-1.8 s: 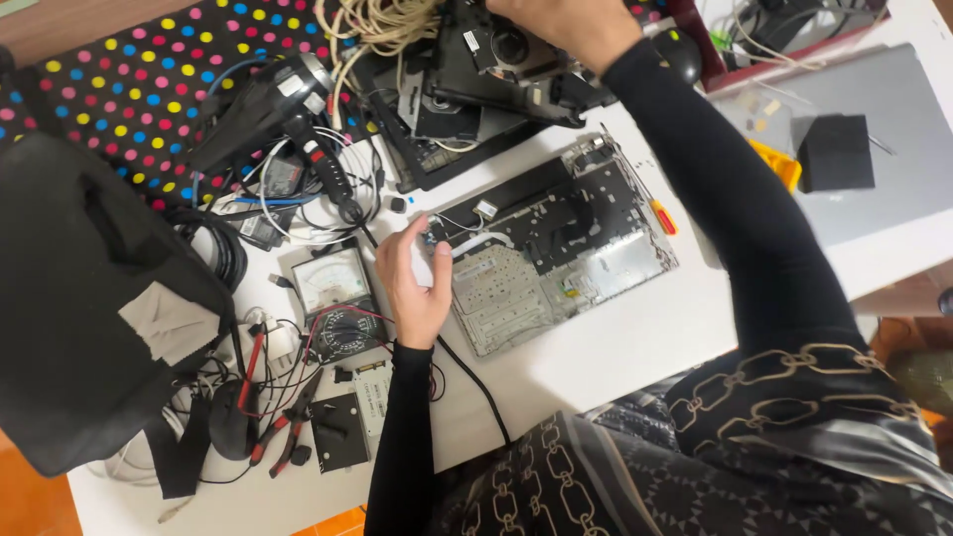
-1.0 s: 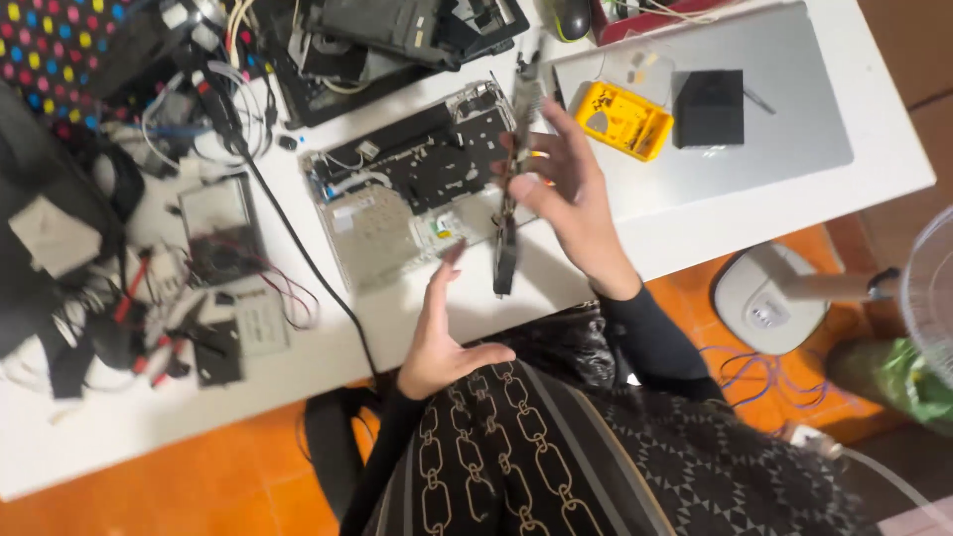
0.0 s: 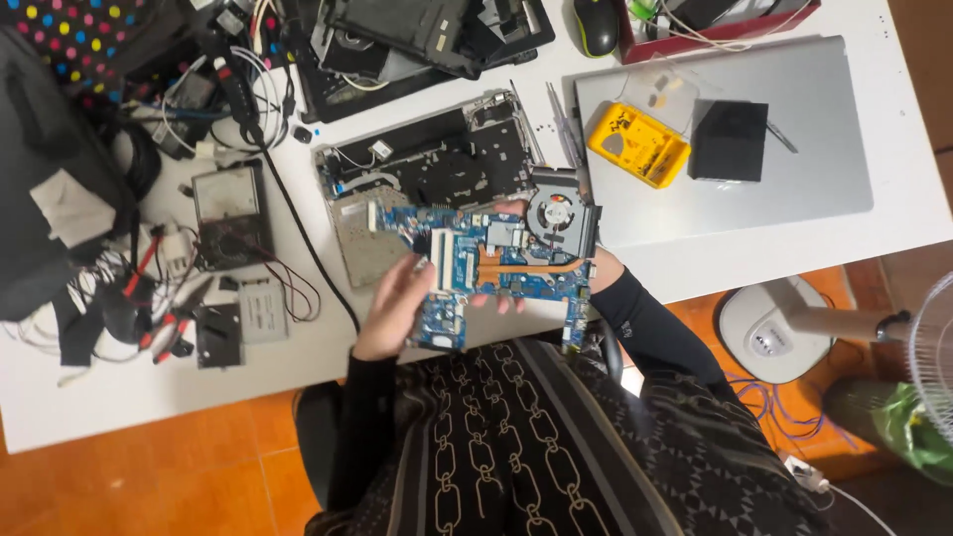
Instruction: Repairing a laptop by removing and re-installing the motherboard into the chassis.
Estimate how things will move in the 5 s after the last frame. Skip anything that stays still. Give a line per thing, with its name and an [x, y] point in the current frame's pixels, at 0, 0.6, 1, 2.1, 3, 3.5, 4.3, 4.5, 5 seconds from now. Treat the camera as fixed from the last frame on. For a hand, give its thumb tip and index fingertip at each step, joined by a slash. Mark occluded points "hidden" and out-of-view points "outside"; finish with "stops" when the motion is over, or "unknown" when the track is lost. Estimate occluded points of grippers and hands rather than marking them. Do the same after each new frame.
blue laptop motherboard with fan: [499, 261] [463, 222] [494, 221] [485, 199] [469, 171] [459, 168] [471, 179] [469, 173] [468, 170]
left hand: [431, 270]/[447, 255] [419, 242]/[428, 249] [447, 263]/[449, 238] [435, 134]/[431, 117] [453, 137]/[466, 121] [451, 136]/[464, 115] [471, 126]/[466, 116] [470, 128]/[464, 117] [468, 146]/[470, 125]
right hand: [547, 214]/[491, 210] [556, 217]/[527, 214] [578, 215]/[563, 220] [565, 192]/[550, 203] [544, 152]/[536, 167] [528, 149]/[518, 162] [540, 166]/[529, 177] [539, 159]/[532, 172] [534, 151]/[527, 161]

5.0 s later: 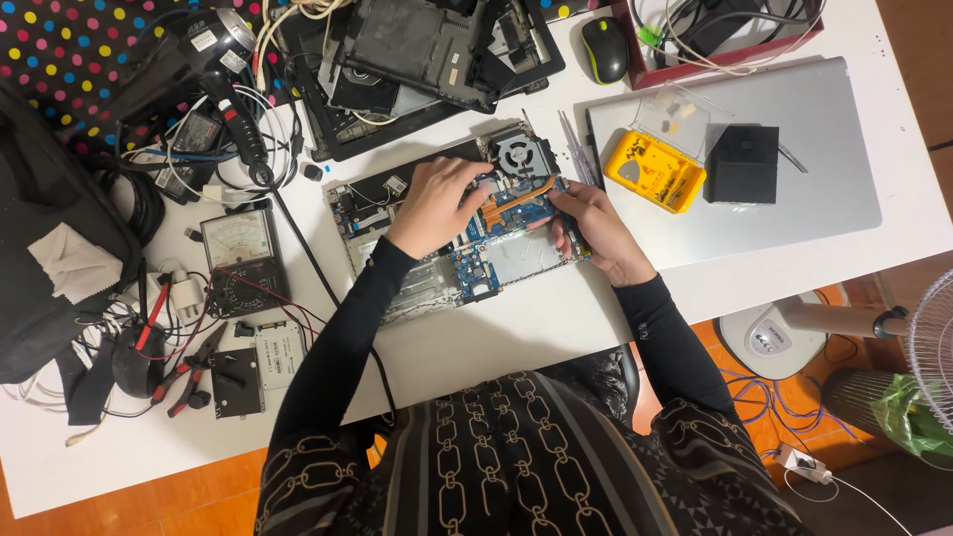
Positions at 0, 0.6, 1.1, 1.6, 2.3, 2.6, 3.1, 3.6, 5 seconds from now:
blue laptop motherboard with fan: [485, 213] [475, 216] [470, 215] [468, 214] [468, 214] [469, 211] [466, 212] [466, 206] [468, 201]
left hand: [487, 191]/[488, 169] [457, 208]/[458, 174] [381, 237]/[364, 212] [388, 228]/[374, 206] [389, 222]/[382, 210] [389, 222]/[384, 210] [387, 222]/[381, 208] [395, 224]/[382, 207] [422, 198]/[418, 194]
right hand: [554, 192]/[546, 201] [543, 194]/[533, 205] [544, 194]/[535, 206] [541, 195]/[529, 206] [544, 201]/[547, 183] [550, 209]/[557, 183] [588, 221]/[578, 189] [576, 232]/[570, 193] [586, 216]/[564, 202]

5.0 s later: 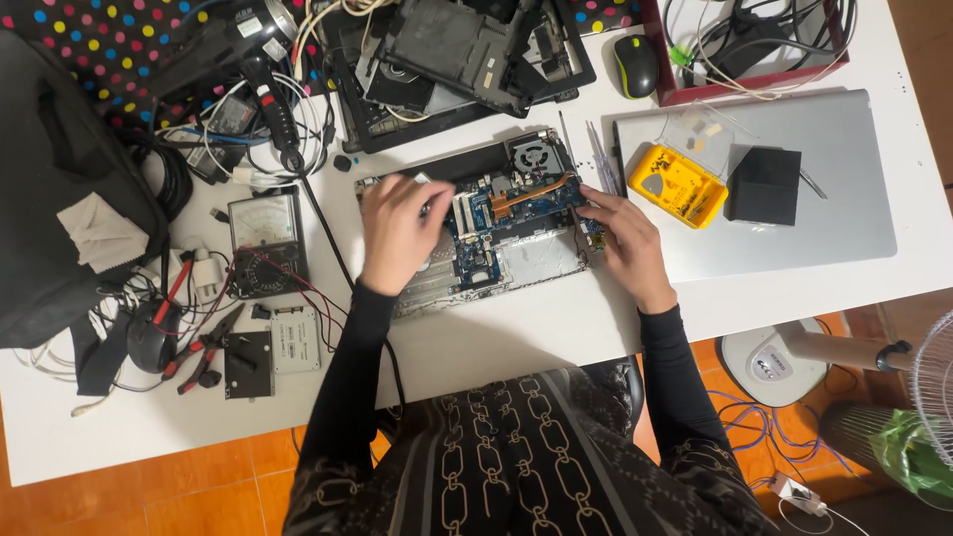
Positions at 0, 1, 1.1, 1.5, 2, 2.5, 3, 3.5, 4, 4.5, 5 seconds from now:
blue laptop motherboard with fan: [493, 204] [493, 207] [494, 207] [494, 206] [493, 206] [494, 207] [489, 196] [480, 160] [469, 143] [467, 134] [455, 130]
left hand: [449, 197]/[446, 193] [504, 167]/[495, 166] [502, 168]/[492, 165] [501, 167]/[492, 164] [491, 166]/[486, 163] [496, 178]/[489, 173] [439, 265]/[434, 202] [423, 193]/[431, 171] [419, 176]/[421, 158] [413, 168]/[407, 169] [409, 165]/[402, 160]
right hand: [606, 227]/[586, 211] [603, 231]/[587, 216] [602, 232]/[587, 217] [604, 230]/[588, 216] [604, 233]/[588, 218] [608, 232]/[589, 219] [609, 213]/[585, 195] [558, 136]/[559, 118] [530, 127]/[546, 79] [535, 128]/[560, 94] [441, 247]/[433, 209]

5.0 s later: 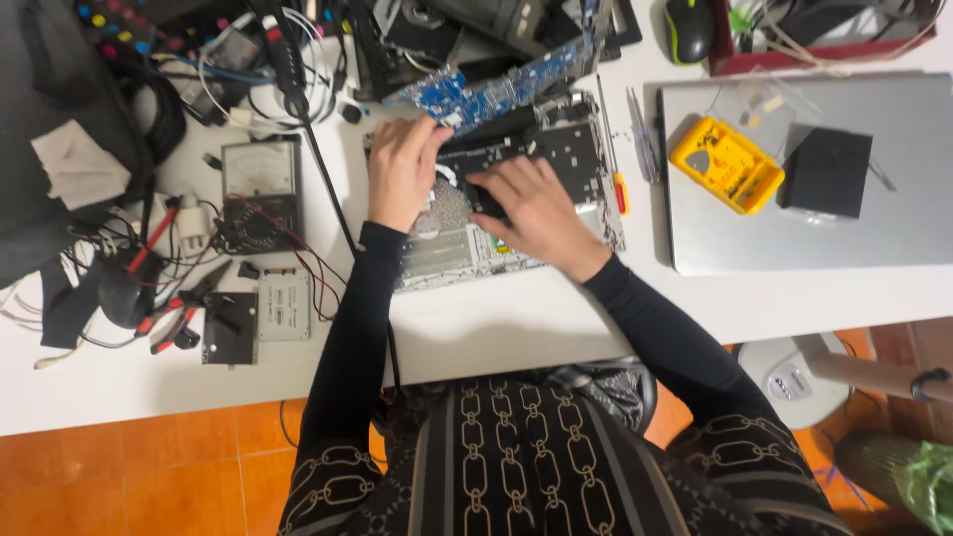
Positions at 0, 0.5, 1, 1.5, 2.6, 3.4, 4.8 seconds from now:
left hand: [447, 129]/[440, 122] [449, 127]/[441, 113] [450, 129]/[436, 111] [451, 121]/[436, 106] [444, 130]/[435, 100] [445, 132]/[435, 109] [442, 132]/[439, 120]
right hand: [475, 223]/[472, 180] [494, 162]/[484, 146] [478, 121]/[483, 108] [471, 116]/[476, 105] [466, 124]/[472, 115] [463, 130]/[459, 121] [465, 131]/[465, 123]

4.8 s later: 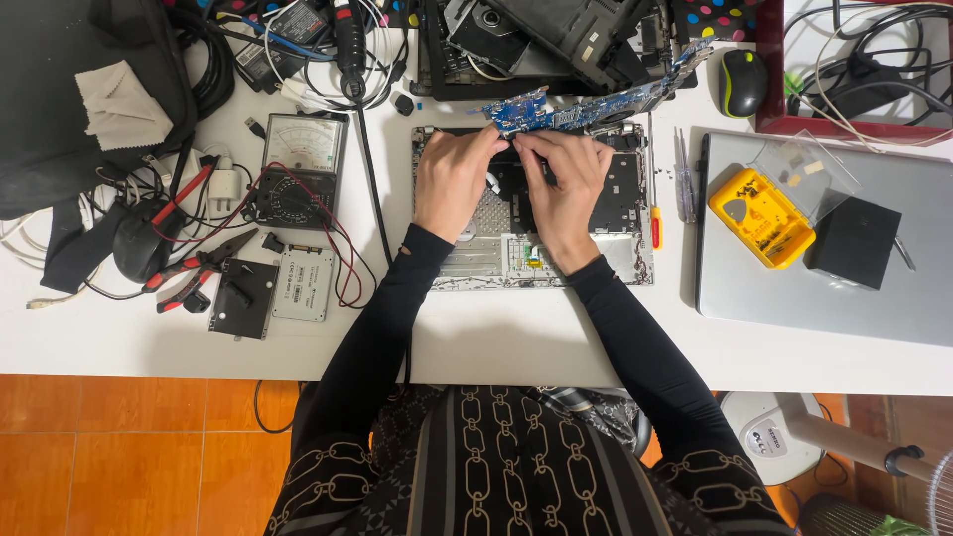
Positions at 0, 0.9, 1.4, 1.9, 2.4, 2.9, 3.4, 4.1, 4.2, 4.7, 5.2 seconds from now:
right hand: [520, 146]/[523, 139] [517, 144]/[519, 137] [517, 144]/[521, 137] [517, 146]/[522, 137] [517, 146]/[520, 139] [519, 147]/[521, 136] [523, 151]/[522, 135] [534, 160]/[539, 141] [532, 159]/[537, 141] [535, 160]/[540, 140] [675, 148]/[648, 151]

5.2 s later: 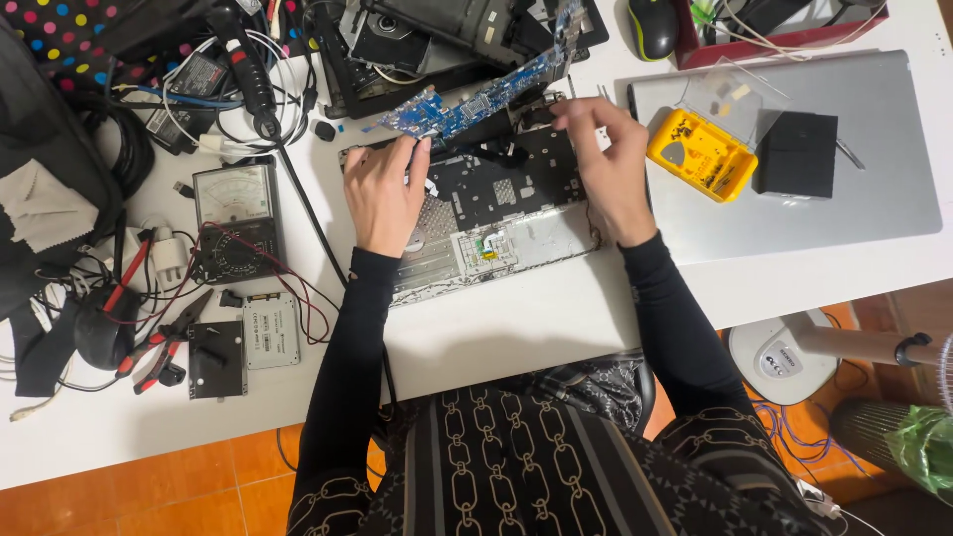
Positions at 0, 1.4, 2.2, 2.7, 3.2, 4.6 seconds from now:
blue laptop motherboard with fan: [476, 101] [508, 182] [509, 194] [512, 190] stops
left hand: [425, 141]/[415, 146] [452, 200]/[459, 172] [517, 132]/[497, 138] [519, 132]/[512, 131] [523, 144]/[520, 141] [437, 198]/[427, 168]
right hand: [581, 101]/[559, 111] [601, 156]/[590, 159] [597, 177]/[580, 172] [596, 163]/[580, 159] [594, 164]/[590, 140] [598, 159]/[594, 133]

